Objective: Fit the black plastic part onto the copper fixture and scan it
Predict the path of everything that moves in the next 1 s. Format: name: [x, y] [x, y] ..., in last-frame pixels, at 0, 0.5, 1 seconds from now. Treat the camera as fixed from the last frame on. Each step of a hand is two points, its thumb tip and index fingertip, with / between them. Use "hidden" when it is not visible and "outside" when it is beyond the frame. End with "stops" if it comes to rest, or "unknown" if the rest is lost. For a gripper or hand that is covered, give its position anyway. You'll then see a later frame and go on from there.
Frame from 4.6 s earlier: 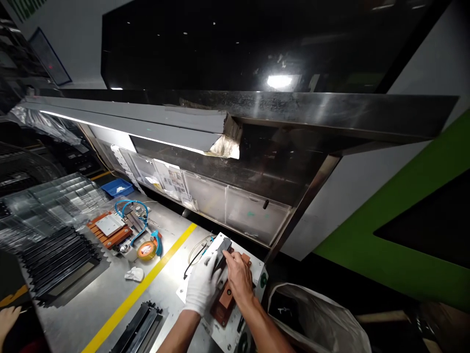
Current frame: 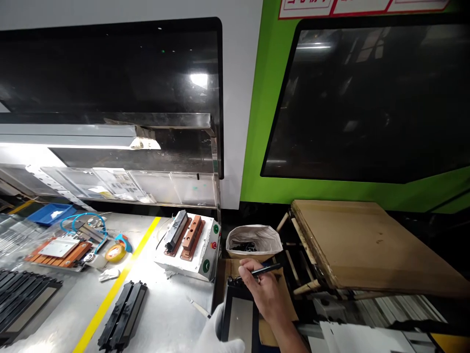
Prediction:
black plastic frame with grey panel: hidden [236, 325] [237, 302]
black pen-like tool: [261, 272] [278, 294] outside
right hand: [243, 267]/[242, 277] [263, 290]/[259, 292] outside

